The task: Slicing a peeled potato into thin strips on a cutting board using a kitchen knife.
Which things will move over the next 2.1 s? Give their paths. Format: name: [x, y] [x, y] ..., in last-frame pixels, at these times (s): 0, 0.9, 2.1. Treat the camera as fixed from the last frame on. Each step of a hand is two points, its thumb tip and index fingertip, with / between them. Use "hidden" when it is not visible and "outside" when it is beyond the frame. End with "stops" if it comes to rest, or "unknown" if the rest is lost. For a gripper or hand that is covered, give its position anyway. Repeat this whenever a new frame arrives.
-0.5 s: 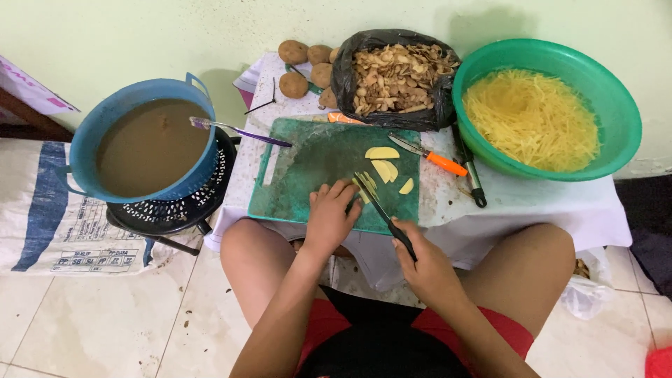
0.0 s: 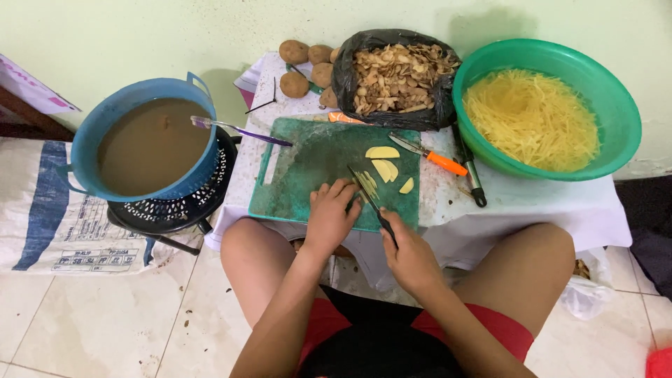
black-handled kitchen knife: [376, 209] [383, 219] [384, 222]
right hand: [387, 231]/[383, 211] [391, 248]/[393, 223] [395, 253]/[394, 229]

